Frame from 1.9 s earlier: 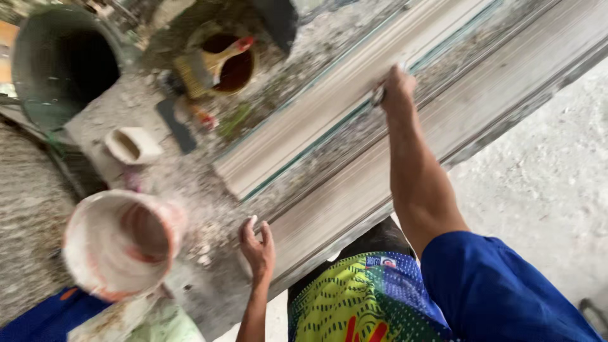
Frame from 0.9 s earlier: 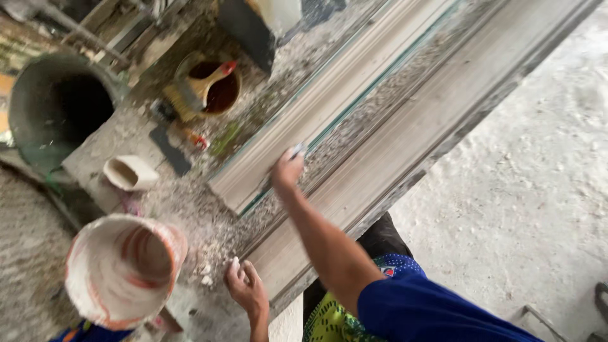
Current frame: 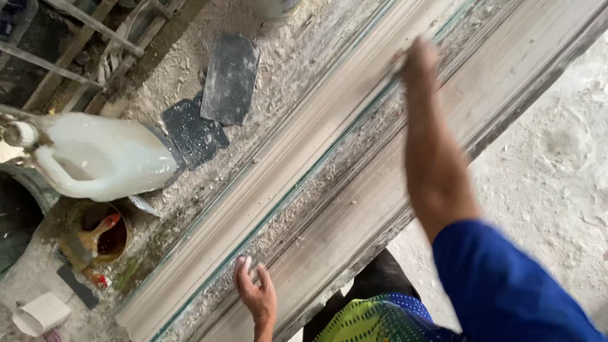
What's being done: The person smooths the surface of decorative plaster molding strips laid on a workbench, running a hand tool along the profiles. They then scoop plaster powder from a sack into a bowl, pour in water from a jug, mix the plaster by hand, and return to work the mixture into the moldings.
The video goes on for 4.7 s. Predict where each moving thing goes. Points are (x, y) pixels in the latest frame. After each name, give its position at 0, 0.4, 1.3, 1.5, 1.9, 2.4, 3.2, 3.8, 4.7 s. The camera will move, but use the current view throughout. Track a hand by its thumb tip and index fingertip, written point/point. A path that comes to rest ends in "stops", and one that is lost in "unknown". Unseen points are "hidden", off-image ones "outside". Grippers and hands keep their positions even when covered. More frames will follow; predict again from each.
plaster-covered metal scraping tool: (405, 61) (286, 185) outside (459, 5) (393, 69) outside (456, 12) outside outside
left hand: (260, 266)/(249, 260) (243, 256)/(229, 252) (343, 162)/(330, 155) (346, 166)/(330, 160) (344, 156)/(322, 153) (410, 63)/(394, 58) (424, 48)/(403, 46) (447, 47)/(427, 45) outside
right hand: (418, 35)/(411, 39) (286, 167)/(292, 167) outside outside (406, 41)/(407, 49) outside outside outside outside

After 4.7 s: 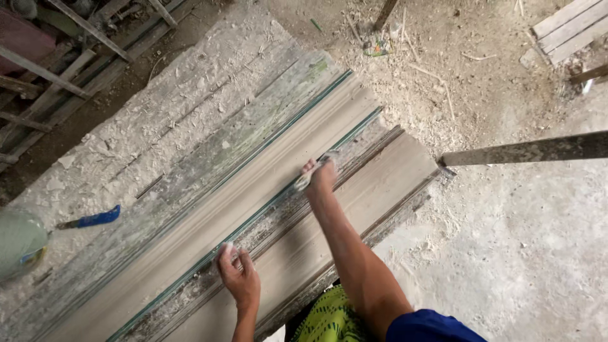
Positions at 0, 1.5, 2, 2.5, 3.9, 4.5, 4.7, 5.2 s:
plaster-covered metal scraping tool: (312, 172) (440, 89) (408, 93) (271, 200) (164, 252) outside outside outside
left hand: (243, 252)/(230, 245) (251, 252)/(238, 249) (244, 263)/(230, 260) (239, 265)/(225, 264) outside outside outside outside
right hand: (330, 148)/(324, 149) (431, 102)/(417, 98) (394, 115)/(385, 106) (271, 211)/(257, 217) (154, 272)/(163, 257) outside outside outside

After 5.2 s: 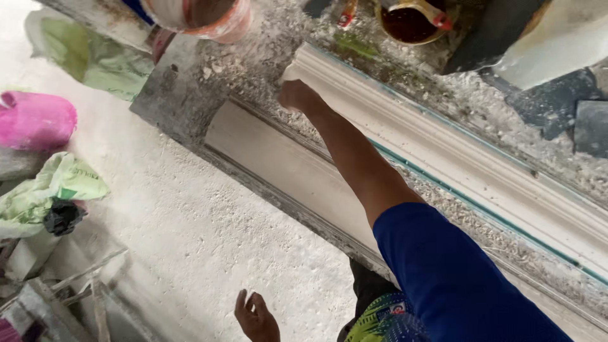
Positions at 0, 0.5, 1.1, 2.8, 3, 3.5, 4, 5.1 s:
plaster-covered metal scraping tool: (293, 99) (423, 166) outside outside outside outside hidden outside
left hand: (257, 295)/(243, 292) (301, 296)/(288, 288) outside outside outside outside outside outside
right hand: (280, 97)/(291, 96) (408, 166)/(411, 162) outside outside outside outside outside outside

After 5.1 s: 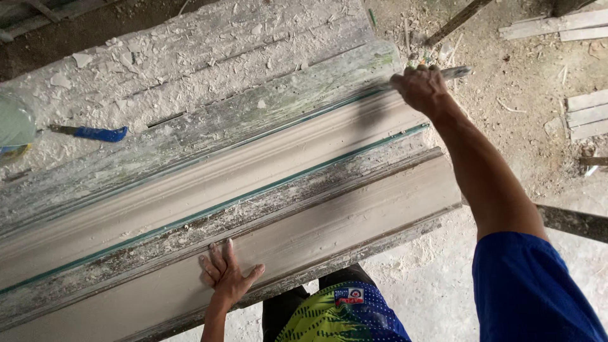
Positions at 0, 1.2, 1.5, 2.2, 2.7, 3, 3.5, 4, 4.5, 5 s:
plaster-covered metal scraping tool: (429, 78) (429, 77) (364, 97) (118, 195) (318, 123) (453, 76) (335, 120) (289, 134) (493, 73) (419, 82)
left hand: (262, 269)/(228, 243) (267, 268)/(232, 243) (271, 266)/(237, 240) (192, 262)/(176, 245) (197, 219)/(171, 214) (201, 208)/(161, 220) (204, 206)/(165, 218) stops
right hand: (394, 83)/(397, 87) (396, 91)/(403, 87) (348, 106)/(342, 99) (110, 206)/(107, 196) (303, 130)/(289, 115) (419, 88)/(412, 78) (322, 136)/(303, 122) (279, 144)/(268, 140) (455, 75)/(450, 73) (392, 96)/(376, 94)

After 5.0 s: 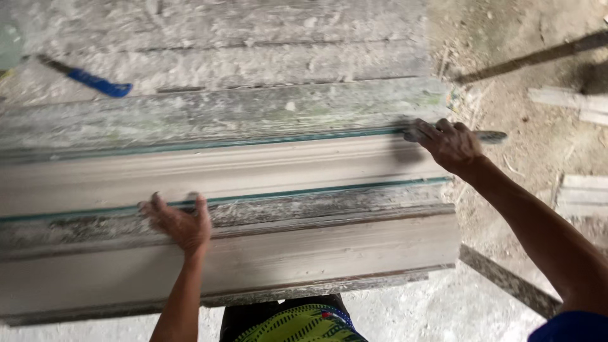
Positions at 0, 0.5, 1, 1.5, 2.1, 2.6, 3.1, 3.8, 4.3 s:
plaster-covered metal scraping tool: (455, 136) (300, 134) (144, 134) (167, 122) (45, 143) outside (74, 148) outside outside
left hand: (198, 196)/(154, 195) (213, 190)/(168, 185) (167, 234)/(143, 204) outside outside outside outside outside outside
right hand: (424, 139)/(408, 132) (280, 146)/(264, 132) (125, 149)/(109, 136) (146, 131)/(145, 127) (27, 153)/(15, 138) outside (64, 151)/(57, 131) outside outside

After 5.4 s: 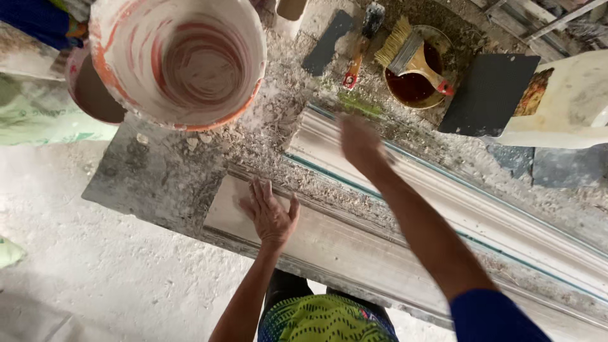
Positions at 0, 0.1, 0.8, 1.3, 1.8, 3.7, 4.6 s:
plaster-covered metal scraping tool: (367, 143) (340, 128) (455, 187) (522, 218) outside outside outside
left hand: (293, 195)/(266, 181) (290, 195)/(262, 180) (281, 201)/(253, 190) (416, 276)/(391, 265) (502, 315)/(482, 303) outside/(599, 330) outside/(601, 329)
right hand: (345, 125)/(340, 107) (323, 113)/(323, 107) (432, 169)/(434, 170) (505, 205)/(505, 202) (604, 247)/(600, 245) outside outside

